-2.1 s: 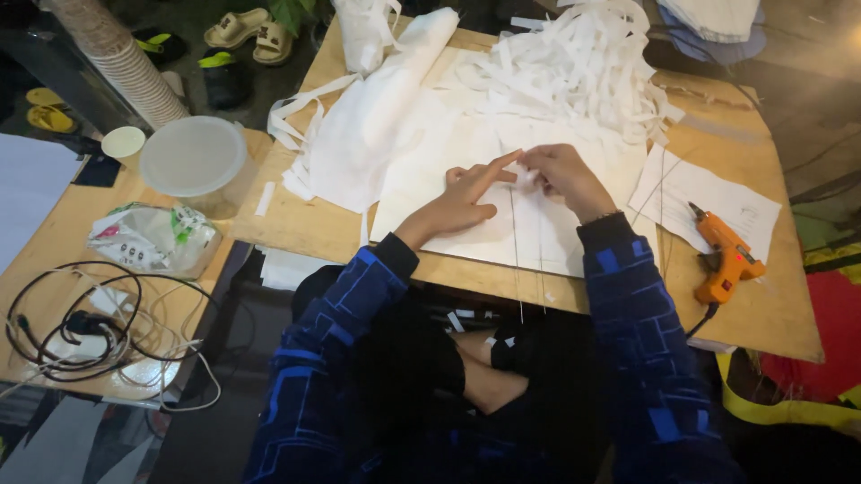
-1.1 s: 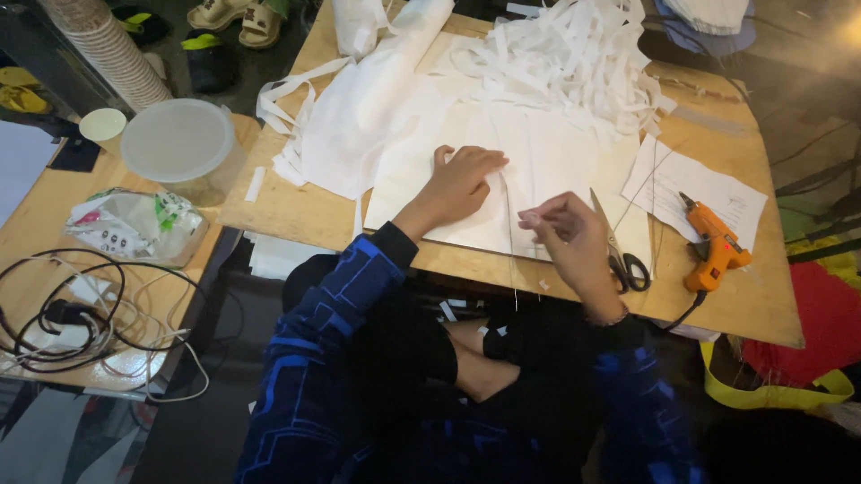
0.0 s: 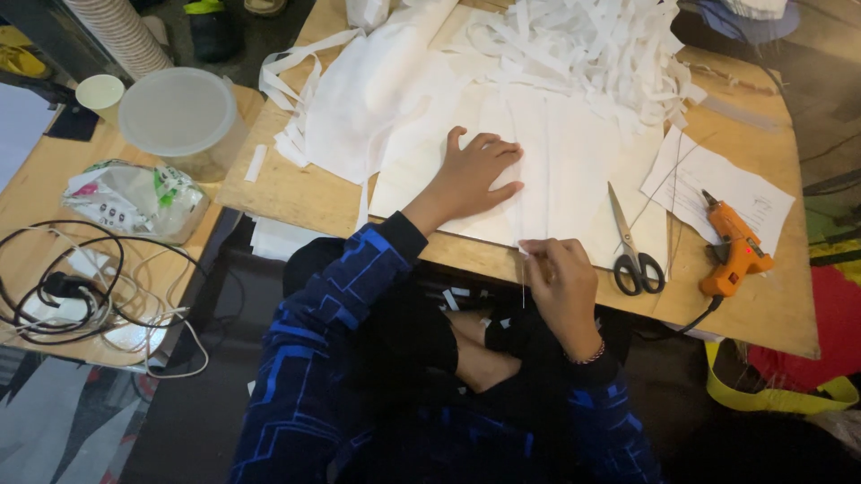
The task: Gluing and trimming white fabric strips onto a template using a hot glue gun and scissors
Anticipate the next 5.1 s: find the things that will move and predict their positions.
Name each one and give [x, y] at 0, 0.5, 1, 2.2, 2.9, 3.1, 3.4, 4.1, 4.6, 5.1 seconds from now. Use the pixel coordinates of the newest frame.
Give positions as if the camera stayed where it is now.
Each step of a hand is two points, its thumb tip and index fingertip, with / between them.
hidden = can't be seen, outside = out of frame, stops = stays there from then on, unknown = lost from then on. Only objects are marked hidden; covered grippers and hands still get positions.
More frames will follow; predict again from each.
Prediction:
left hand: [518, 184]/[519, 159] [527, 222]/[519, 158] [524, 223]/[521, 159] [517, 189]/[519, 159] [519, 191]/[518, 161] [518, 187]/[518, 160] [519, 194]/[519, 160] [514, 190]/[518, 159] [520, 191]/[523, 150] [522, 180]/[503, 198]
right hand: [529, 257]/[528, 254] [526, 263]/[522, 251] [544, 205]/[523, 178] [542, 262]/[526, 240] [553, 210]/[530, 193] [554, 212]/[527, 192] [552, 214]/[526, 193] [553, 218]/[528, 192] [562, 268]/[539, 229] [646, 283]/[635, 257]

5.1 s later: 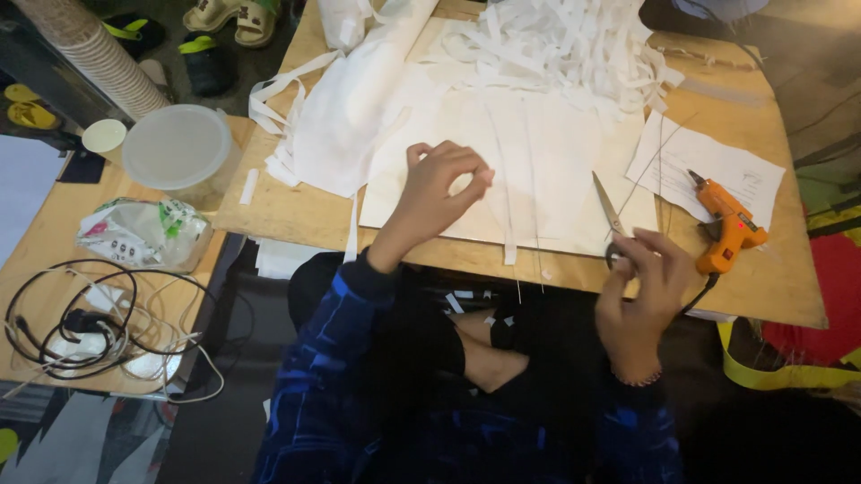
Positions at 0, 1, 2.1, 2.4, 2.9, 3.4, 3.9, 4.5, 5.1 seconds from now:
black-handled scissors: [615, 227] [615, 229] [527, 254] [530, 251] [530, 249] [529, 250] [530, 247] [523, 259] [609, 240]
narrow white fabric strip: [507, 206] [506, 196] [489, 190] [491, 189] [491, 186] [491, 184] [492, 184] [492, 183] [486, 194]
left hand: [497, 176]/[482, 195] [513, 233]/[510, 235] [489, 219]/[486, 215] [490, 216]/[485, 214] [487, 215]/[483, 211] [487, 213]/[482, 211] [488, 215]/[483, 211] [484, 211]/[480, 211] [475, 242]/[474, 239]
right hand: [631, 263]/[616, 239] [615, 259]/[635, 246] [552, 286]/[539, 252] [557, 277]/[541, 250] [558, 277]/[542, 249] [556, 275]/[539, 246] [556, 273]/[541, 246] [548, 289]/[536, 253] [622, 275]/[620, 246]

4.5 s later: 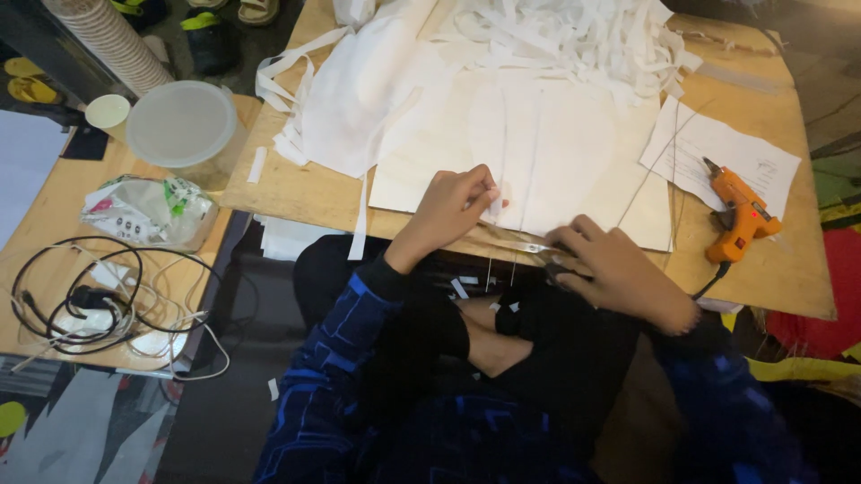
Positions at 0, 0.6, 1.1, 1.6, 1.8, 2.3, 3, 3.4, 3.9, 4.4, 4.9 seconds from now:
black-handled scissors: [533, 247] [621, 229] [673, 201] [635, 186] [627, 183] stops
left hand: [496, 197]/[492, 198] [486, 229]/[484, 226] [438, 178]/[426, 167] [438, 160]/[436, 163] [467, 188]/[470, 170] [430, 177]/[434, 152] [430, 171]/[418, 183] [418, 215]/[409, 236] [414, 242]/[418, 257] [397, 248]/[403, 258] [390, 250]/[395, 262]
right hand: [557, 277]/[546, 241] [634, 265]/[632, 235] [660, 229]/[683, 218] [626, 206]/[645, 207] [616, 205]/[634, 199] [679, 219]/[691, 199] [701, 250]/[705, 252] [691, 213]/[696, 212] [697, 208]/[698, 214] [695, 207]/[695, 207] [684, 182]/[684, 194]

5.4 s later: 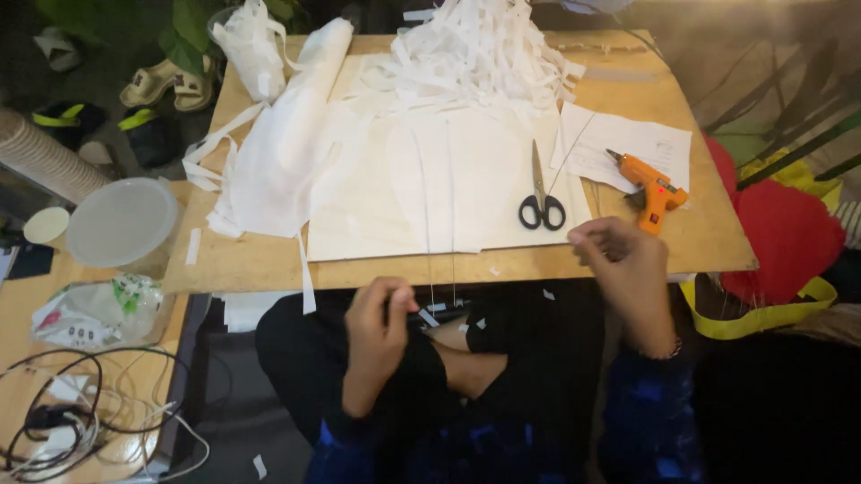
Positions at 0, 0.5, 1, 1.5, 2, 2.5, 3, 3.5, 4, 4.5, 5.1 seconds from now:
thin metal wire: [572, 188] [538, 210] [579, 242] [577, 245] [567, 244] [556, 255] [551, 254] [563, 256] [565, 257] [574, 252] [564, 240]
left hand: [403, 286]/[410, 297] [440, 327]/[443, 303] [453, 338]/[461, 334] [433, 338]/[445, 330] [448, 350]/[452, 347] [453, 359]/[460, 353] [458, 359]/[462, 356] [473, 382]/[472, 380] [491, 384]/[495, 382] [507, 389]/[511, 388] [505, 371]/[510, 367]
right hand: [569, 236]/[574, 230] [488, 300]/[498, 293] [488, 306]/[499, 307] [474, 309]/[487, 312] [524, 275]/[519, 266] [573, 232]/[568, 225] [587, 213]/[586, 209] [587, 216]/[588, 215] [594, 209]/[596, 209] [602, 210]/[599, 205] [589, 198]/[592, 197]

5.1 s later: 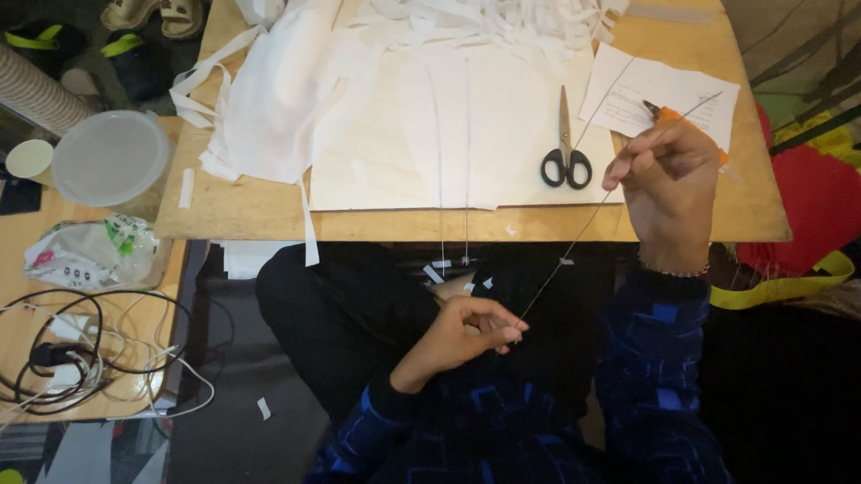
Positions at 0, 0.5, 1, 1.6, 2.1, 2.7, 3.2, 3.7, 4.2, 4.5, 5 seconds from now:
thin metal wire: [605, 200] [595, 208] [586, 195] [597, 193] [593, 177] [588, 180] [575, 181] [553, 187] [546, 180] [538, 181] [527, 189]
left hand: [521, 335]/[525, 331] [534, 354]/[531, 356] [521, 320]/[519, 310] [517, 329]/[525, 316] [511, 301]/[531, 281] [531, 302]/[537, 284] [528, 309]/[531, 296] [527, 309]/[517, 314] [500, 283]/[527, 292] [503, 301]/[517, 298] [495, 307]/[497, 301]
right hand: [637, 153]/[639, 152] [626, 163]/[625, 160] [622, 153]/[616, 145] [654, 113]/[650, 108] [643, 111]/[642, 106] [627, 104]/[626, 98] [615, 77]/[618, 78] [591, 58]/[591, 55] [577, 115]/[585, 101] [570, 132]/[570, 130] [555, 136]/[547, 135]

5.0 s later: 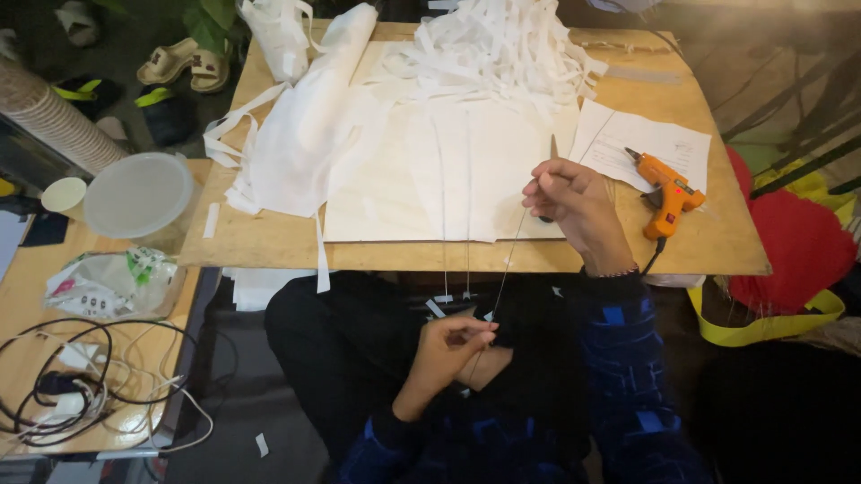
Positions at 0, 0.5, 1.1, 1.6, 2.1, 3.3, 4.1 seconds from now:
left hand: [493, 335]/[495, 329] [493, 328]/[497, 326] [495, 322]/[499, 319] [501, 313]/[499, 304] [504, 322]/[505, 310] [503, 321]/[504, 310] [512, 333]/[514, 327]
right hand: [544, 178]/[537, 177] [538, 170]/[533, 173] [509, 213]/[508, 207] [526, 185]/[533, 182] [519, 195]/[525, 187] [540, 164]/[543, 160] [568, 235]/[561, 214]

